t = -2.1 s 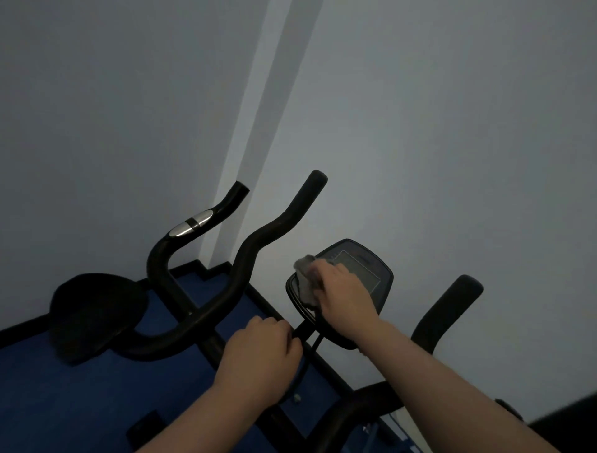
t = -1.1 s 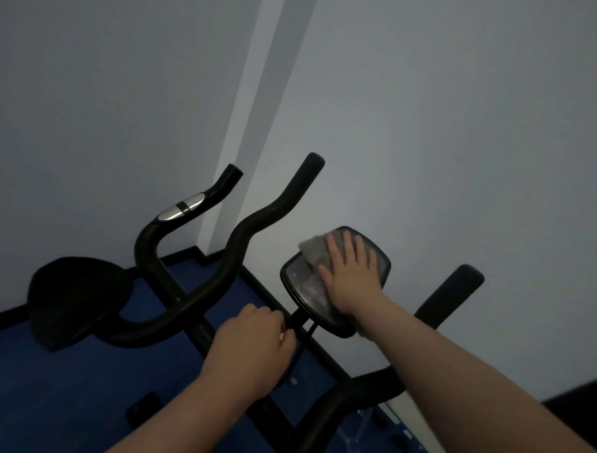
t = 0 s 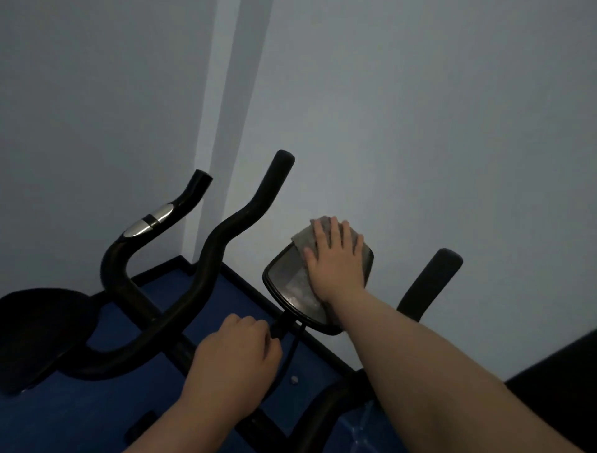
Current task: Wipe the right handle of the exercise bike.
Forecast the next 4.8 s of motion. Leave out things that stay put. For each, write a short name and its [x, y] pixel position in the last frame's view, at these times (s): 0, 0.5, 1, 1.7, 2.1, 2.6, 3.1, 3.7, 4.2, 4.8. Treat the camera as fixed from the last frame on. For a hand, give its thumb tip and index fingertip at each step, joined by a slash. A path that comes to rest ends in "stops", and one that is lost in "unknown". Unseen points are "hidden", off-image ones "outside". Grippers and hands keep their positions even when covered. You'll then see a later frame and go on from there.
grey cleaning cloth: [317, 243] [306, 269] [301, 243] [311, 230] [332, 254] [334, 273] [282, 283] [363, 368] [347, 386] outside
left hand: [282, 325]/[271, 343] [280, 333]/[272, 346] [269, 329]/[264, 344] [270, 326]/[265, 337] [270, 328]/[264, 339] [274, 334]/[267, 344] [272, 330]/[261, 345] [260, 331]/[261, 340] [285, 426]/[308, 423] outside
right hand: [310, 245]/[321, 218] [300, 276]/[323, 242] [295, 241]/[300, 216] [309, 235]/[326, 213] [319, 251]/[323, 228] [327, 280]/[346, 243] [276, 259]/[280, 233] [364, 319]/[366, 322] [367, 355]/[355, 350] outside

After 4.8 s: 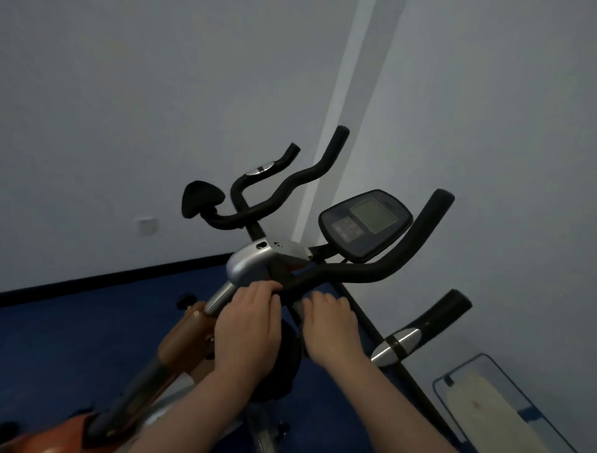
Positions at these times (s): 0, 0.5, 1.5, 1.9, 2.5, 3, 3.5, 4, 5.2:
grey cleaning cloth: [299, 307] [299, 300] [395, 341] [424, 322] [422, 302] [405, 331] [315, 317] [303, 305] [324, 348]
left hand: [274, 296]/[280, 294] [272, 298]/[278, 298] [338, 324]/[313, 345] [338, 328]/[312, 346] [339, 328]/[314, 347] [338, 323]/[313, 344] [263, 310]/[275, 301] [256, 306]/[270, 305] [293, 305]/[296, 296]
right hand: [309, 294]/[307, 305] [296, 301]/[302, 299] [388, 347]/[426, 333] [421, 306]/[457, 314] [442, 285]/[475, 269] [388, 330]/[412, 321] [310, 325]/[319, 323] [292, 309]/[298, 303] [334, 360]/[340, 352]

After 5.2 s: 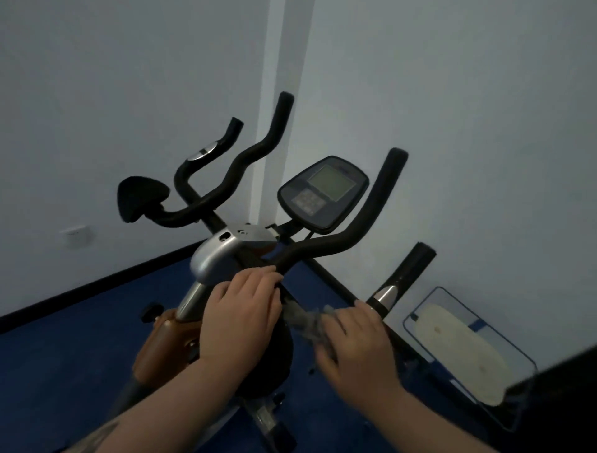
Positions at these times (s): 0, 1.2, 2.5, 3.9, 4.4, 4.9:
grey cleaning cloth: [312, 324] [407, 305] [323, 326] [297, 321] [374, 306] [368, 310]
left hand: [274, 291]/[275, 281] [312, 290]/[308, 308] [311, 286]/[304, 307] [265, 289]/[270, 289] [276, 292]/[278, 291] [281, 293]/[279, 295]
right hand: [324, 333]/[328, 323] [460, 281]/[420, 282] [335, 318]/[336, 317] [290, 320]/[303, 306] [376, 282]/[384, 283] [379, 282]/[377, 280]

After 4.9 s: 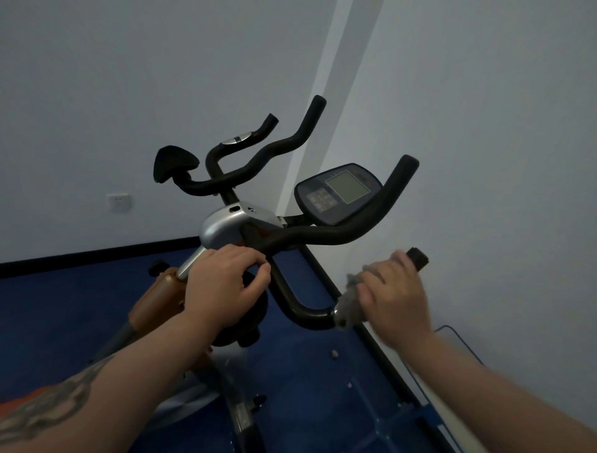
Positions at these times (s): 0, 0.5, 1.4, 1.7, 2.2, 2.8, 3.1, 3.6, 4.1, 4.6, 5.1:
grey cleaning cloth: [350, 304] [340, 304] [286, 313] [277, 302] [271, 264] [333, 303] [347, 301] [305, 317] [280, 301] [279, 297] [360, 297]
left hand: [267, 262]/[267, 266] [263, 262]/[265, 264] [259, 257]/[261, 261] [245, 249]/[246, 257] [245, 249]/[249, 257] [248, 251]/[250, 256] [249, 251]/[251, 256] [250, 250]/[252, 255] [249, 250]/[250, 258] stops
right hand: [365, 277]/[365, 277] [351, 287]/[349, 281] [293, 301]/[305, 312] [273, 285]/[285, 284] [261, 262]/[271, 258] [342, 297]/[343, 290] [358, 279]/[356, 281] [313, 300]/[323, 306] [275, 294]/[292, 287] [270, 295]/[285, 283] [354, 292]/[364, 282]

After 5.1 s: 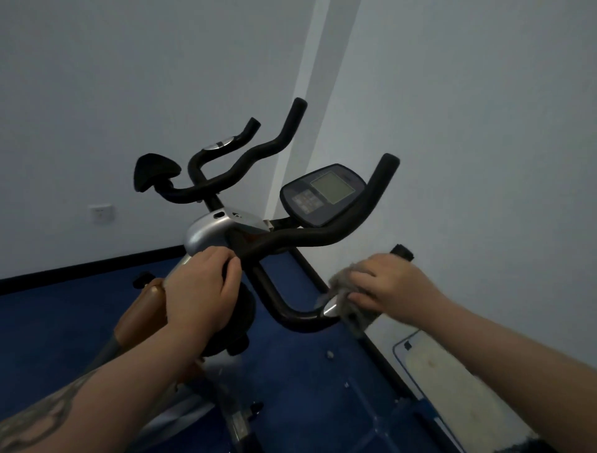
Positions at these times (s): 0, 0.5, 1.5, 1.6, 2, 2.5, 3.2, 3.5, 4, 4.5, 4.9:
grey cleaning cloth: [350, 297] [364, 279] [313, 316] [282, 319] [264, 291] [260, 280] [352, 285] [365, 277] [270, 305] [284, 291] [220, 221]
left hand: [233, 257]/[235, 264] [235, 258]/[236, 264] [235, 258]/[236, 266] [235, 257]/[236, 265] [235, 258]/[235, 265] [235, 258]/[234, 265] [233, 257]/[233, 264] [231, 255]/[233, 263] [210, 262]/[216, 262] [214, 263]/[226, 266] [221, 267]/[229, 260]
right hand: [343, 292]/[352, 281] [371, 250]/[378, 252] [317, 292]/[328, 296] [289, 315]/[287, 304] [261, 297]/[255, 282] [258, 297]/[270, 267] [353, 285]/[354, 276] [369, 270]/[374, 265] [277, 300]/[277, 289] [283, 270]/[283, 266] [218, 241]/[223, 241]

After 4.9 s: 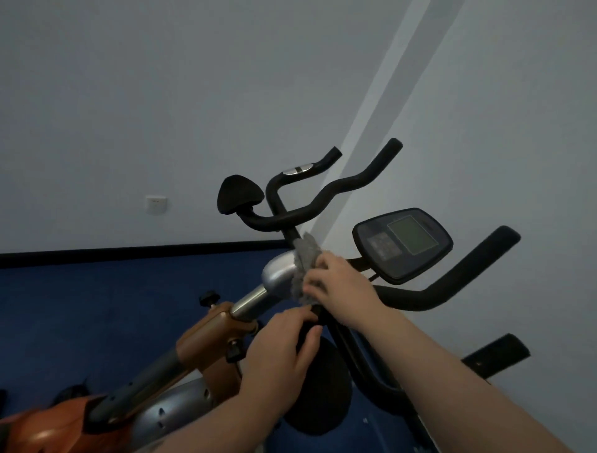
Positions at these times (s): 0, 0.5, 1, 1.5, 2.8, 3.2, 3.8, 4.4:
grey cleaning cloth: [306, 264] [315, 284] [311, 294] [310, 292] [288, 249] [305, 265] [327, 279] [340, 334]
left hand: [319, 329]/[321, 317] [319, 330]/[321, 320] [318, 327]/[318, 325] [316, 327]/[320, 334] [317, 328]/[321, 336] [315, 328]/[318, 338] [313, 329]/[319, 336] [319, 323]/[329, 315]
right hand: [303, 286]/[305, 284] [310, 290]/[331, 275] [299, 284]/[311, 283] [314, 290]/[312, 281] [294, 255]/[291, 236] [301, 263]/[319, 245] [334, 273]/[328, 268] [343, 326]/[340, 330]

